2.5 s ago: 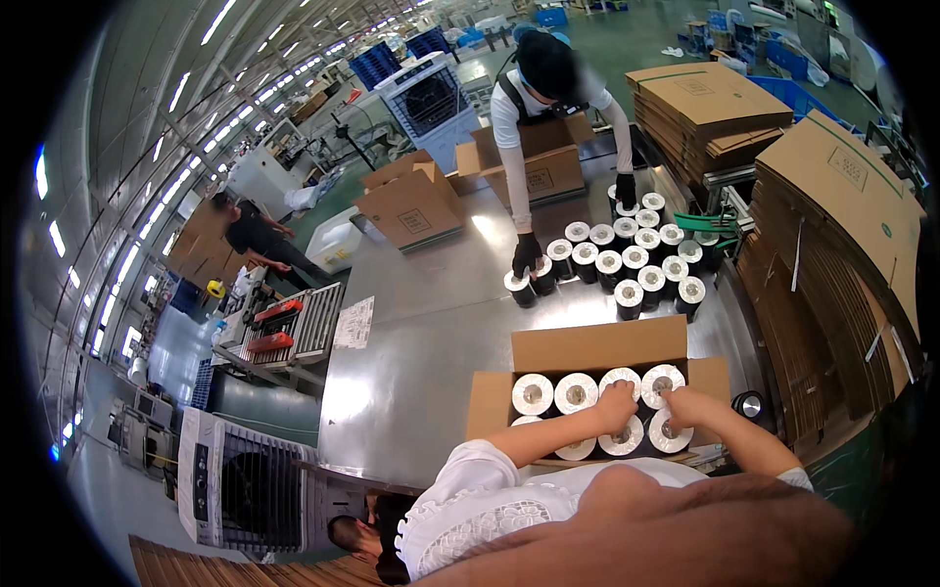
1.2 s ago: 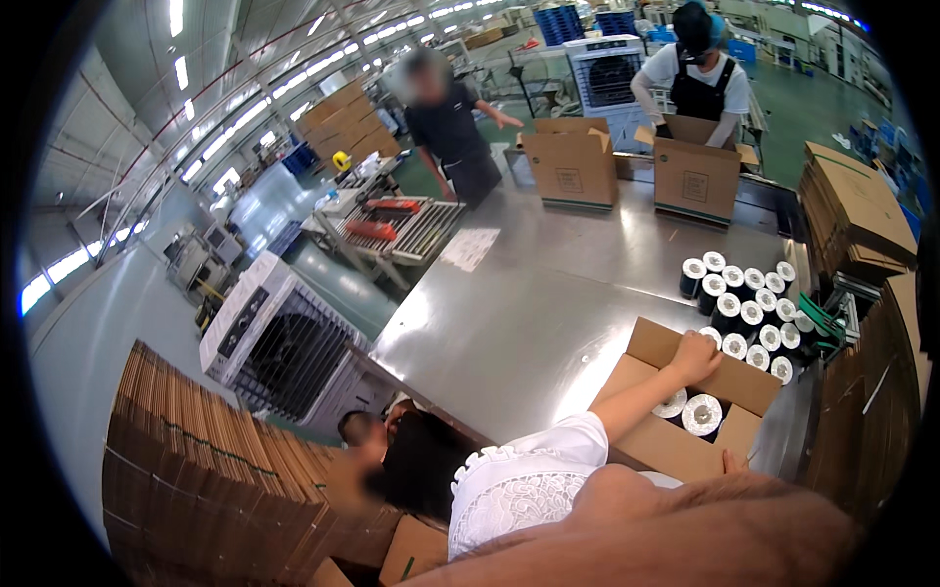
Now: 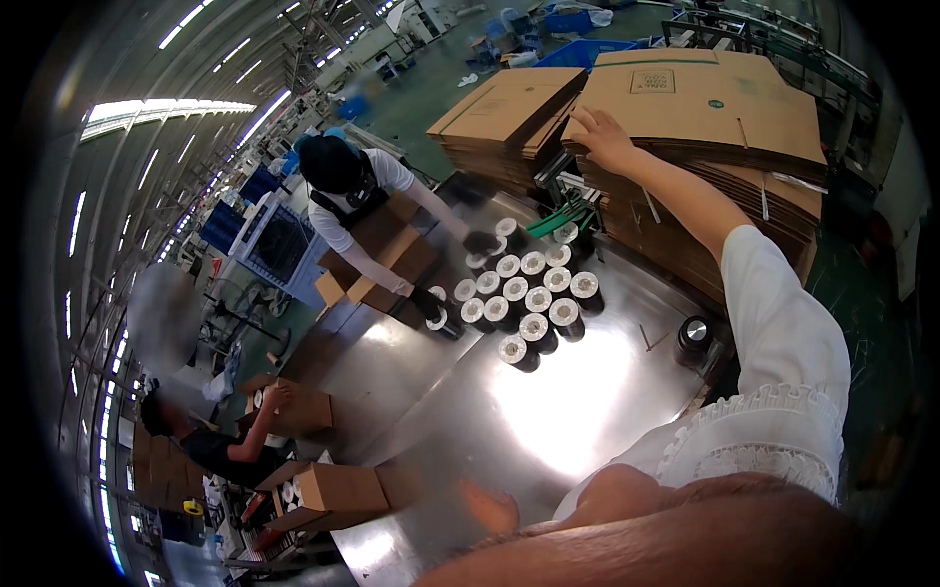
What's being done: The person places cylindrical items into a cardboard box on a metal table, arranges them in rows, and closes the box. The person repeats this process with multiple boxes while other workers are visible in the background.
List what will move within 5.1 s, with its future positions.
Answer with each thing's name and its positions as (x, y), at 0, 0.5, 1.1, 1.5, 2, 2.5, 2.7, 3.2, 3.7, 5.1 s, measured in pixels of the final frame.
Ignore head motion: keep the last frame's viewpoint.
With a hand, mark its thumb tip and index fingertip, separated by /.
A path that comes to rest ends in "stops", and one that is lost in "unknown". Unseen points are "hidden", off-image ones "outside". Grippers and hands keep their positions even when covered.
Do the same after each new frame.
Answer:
brown cardboard box: (705, 106) (687, 110) (690, 107) (690, 108) (694, 107) (694, 104) (700, 103) (654, 235) (553, 377) (527, 466)
left hand: (507, 497)/(473, 485) (524, 501)/(489, 493) (536, 494)/(508, 484) (546, 476)/(519, 463) (556, 476)/(532, 462) (557, 477)/(533, 462) (560, 474)/(537, 458) (552, 356)/(581, 343) (437, 516)/(444, 496) (462, 515)/(435, 503)
right hand: (590, 157)/(576, 139) (601, 163)/(579, 142) (589, 156)/(565, 142) (610, 169)/(589, 155) (612, 156)/(612, 149) (602, 149)/(602, 145) (605, 123)/(610, 125) (580, 399)/(582, 389) (680, 372)/(681, 360) (594, 409)/(594, 401)

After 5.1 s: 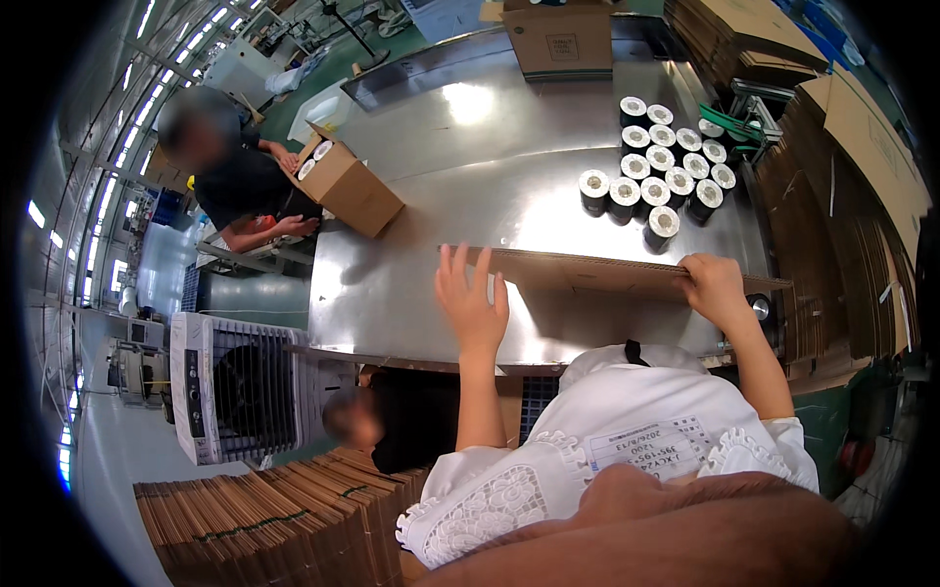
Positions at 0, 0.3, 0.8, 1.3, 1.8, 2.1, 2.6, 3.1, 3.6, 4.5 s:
brown cardboard box: (602, 274) (609, 266) (611, 257) (655, 285) (666, 272) (662, 280) (650, 291) (572, 291) (669, 270) (644, 300)
left hand: (496, 278)/(485, 247) (516, 272)/(510, 239) (492, 281)/(496, 285) (606, 296)/(605, 298) (648, 330)/(635, 330) (645, 261)/(652, 248) (619, 293)/(602, 246) (440, 255)/(457, 255) (549, 300)/(546, 289) (533, 282)/(519, 280)
right hand: (681, 279)/(689, 272) (675, 258)/(685, 237) (745, 240)/(763, 244) (698, 301)/(707, 315) (718, 259)/(714, 274) (738, 284)/(753, 244) (738, 272)/(736, 241) (674, 294)/(665, 287) (580, 275)/(583, 263) (751, 306)/(760, 292)

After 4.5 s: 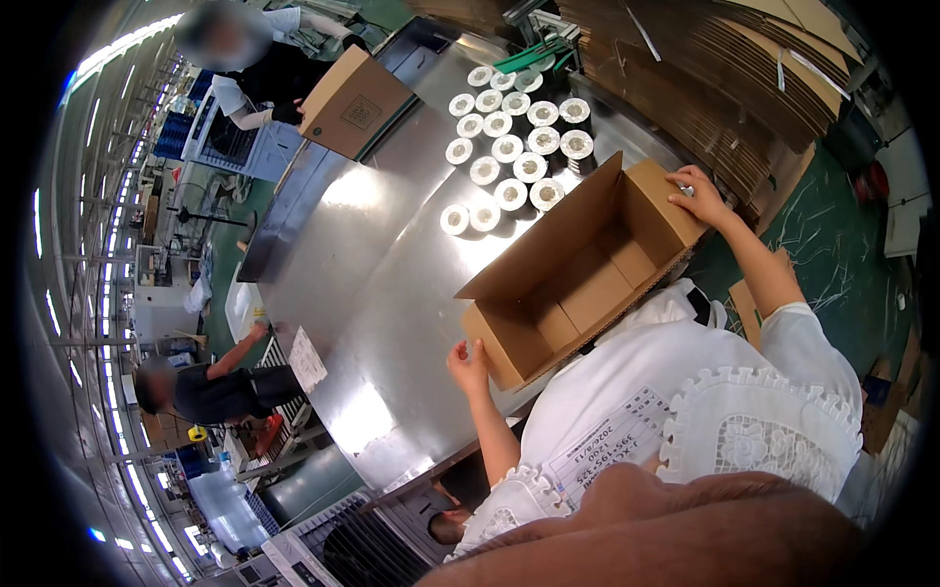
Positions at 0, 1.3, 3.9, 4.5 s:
brown cardboard box: (576, 276) (572, 288) (553, 302) (553, 302)
pair of blue rolls with white ends: hidden hidden (550, 336) (538, 308)
left hand: (479, 338)/(469, 342) (520, 250)/(511, 267) (539, 352)/(537, 348) (483, 246)/(470, 238)
right hand: (670, 198)/(670, 177) (602, 205)/(601, 199) (548, 337)/(543, 323) (559, 183)/(550, 150)

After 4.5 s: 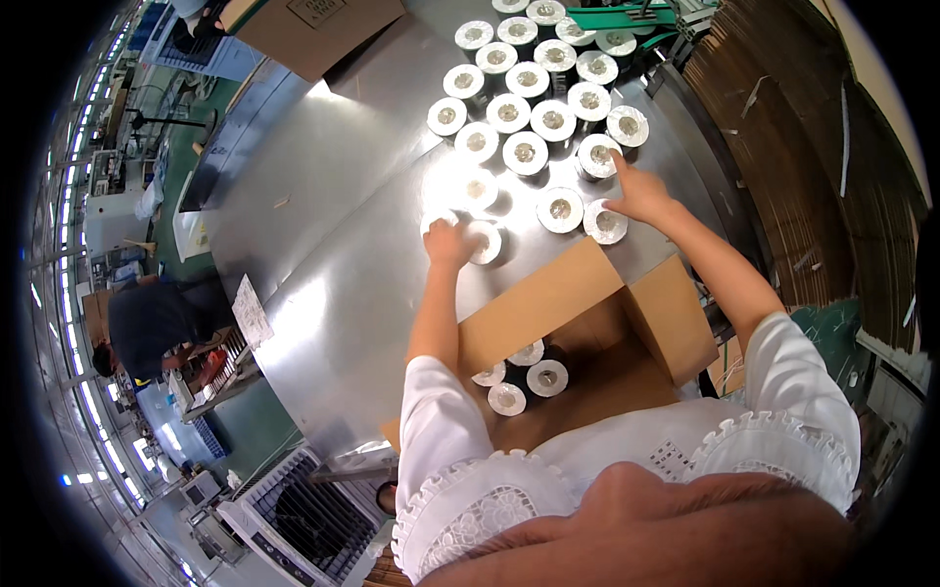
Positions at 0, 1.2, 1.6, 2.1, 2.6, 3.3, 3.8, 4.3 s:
pair of blue rolls with white ends: (461, 235) (579, 338) (577, 341) (577, 341) (577, 341) (577, 341) (577, 341) hidden
pair of blue rolls with white ends: (602, 188) (624, 327) (616, 319) stops
pair of blue rolls with white ends: hidden (531, 194) (531, 194) (525, 205) (534, 404) (478, 387) stops
pair of blue rolls with white ends: hidden (616, 145) (616, 145) (618, 147) (626, 307) (519, 372) stops
pair of blue rolls with white ends: hidden hidden hidden hidden (457, 180) (457, 180) (455, 187) (513, 393)
pair of blue rolls with white ends: hidden hidden hidden hidden (563, 157) (563, 157) (570, 151) (665, 132)
left hand: (480, 243)/(464, 225) (595, 368)/(595, 344) (547, 230)/(534, 206) (543, 211)/(528, 199) (484, 400)/(486, 387) (454, 254)/(462, 241) (464, 201)/(465, 185) (472, 354)/(480, 335)
right hand: (607, 206)/(608, 157) (632, 347)/(622, 314) (606, 186)/(616, 177) (611, 158)/(626, 135) (678, 343)/(659, 310) (562, 204)/(569, 175) (568, 173)/(577, 140) (705, 182)/(708, 118)

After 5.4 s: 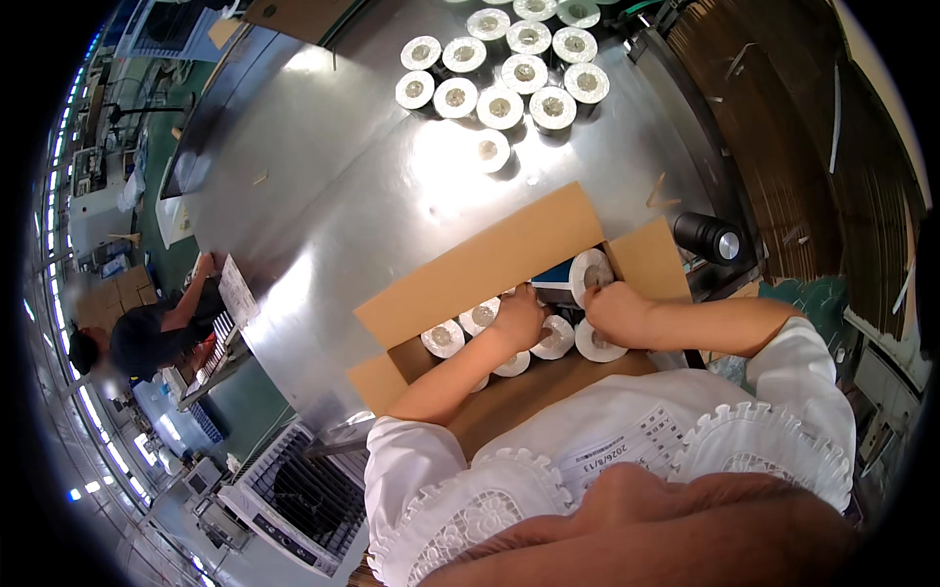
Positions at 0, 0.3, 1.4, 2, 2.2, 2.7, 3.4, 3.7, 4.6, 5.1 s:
pair of blue rolls with white ends: (595, 308) (597, 313) (588, 287) stops
pair of blue rolls with white ends: (493, 129) (493, 129) (493, 129) (492, 162) (473, 169) (441, 375) hidden hidden hidden (430, 389)
pair of blue rolls with white ends: (570, 95) (570, 95) (570, 95) (587, 113) (610, 162) (551, 311) (477, 364) stops
pair of blue rolls with white ends: hidden hidden hidden hidden hidden hidden (517, 139) (520, 137) (512, 151) (394, 192)
pair of blue rolls with white ends: hidden hidden hidden hidden hidden hidden (566, 60) (577, 62) (557, 116) (669, 173)
left hand: (549, 327)/(544, 311) (570, 309)/(550, 298) (486, 173)/(498, 159) (500, 175)/(504, 157) (461, 183)/(460, 158) (440, 401)/(439, 377) (534, 159)/(508, 172) (527, 137)/(514, 153) (523, 171)/(508, 155) (356, 211)/(378, 202)
right hand: (606, 329)/(596, 296) (593, 339)/(605, 309) (566, 265)/(563, 253) (593, 134)/(591, 105) (618, 177)/(611, 145) (625, 327)/(595, 289) (581, 117)/(580, 100) (604, 77)/(615, 54) (563, 135)/(552, 98) (676, 188)/(687, 161)

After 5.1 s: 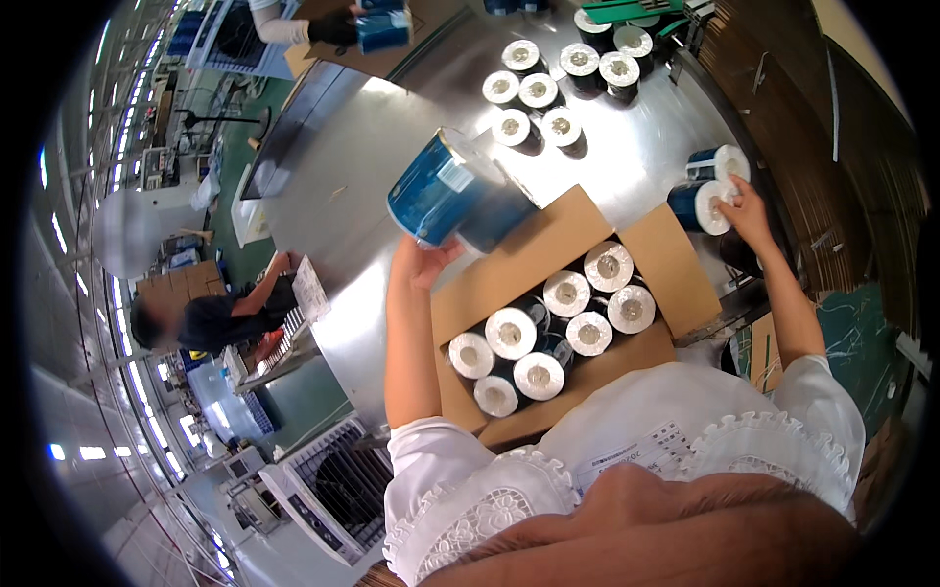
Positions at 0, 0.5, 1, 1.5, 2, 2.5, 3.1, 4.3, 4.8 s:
brown cardboard box: (555, 320) (555, 320) (555, 320) (550, 327) (539, 319) (502, 361) (322, 350) (274, 502) (274, 502)
brown cardboard box: hidden hidden hidden hidden hidden hidden hidden (501, 453) (529, 385)
pair of blue rolls with white ends: (458, 194) (560, 361) (546, 370) (546, 370) (546, 370) hidden hidden hidden hidden
pair of blue rolls with white ends: (709, 188) (627, 302) (620, 300) (621, 301) hidden hidden hidden hidden hidden
left hand: (428, 213)/(448, 208) (570, 338)/(566, 326) (538, 342)/(531, 318) (494, 408)/(481, 394) (501, 283)/(474, 271) (602, 358)/(547, 331) (386, 327)/(350, 323) (389, 431)/(370, 418) (443, 412)/(423, 409)
right hand: (717, 202)/(727, 175) (695, 318)/(676, 269) (637, 314)/(613, 282) (638, 259)/(659, 252) (624, 302)/(645, 241) (586, 333)/(593, 309) (751, 132)/(754, 91) (668, 333)/(674, 324) (617, 341)/(627, 294)

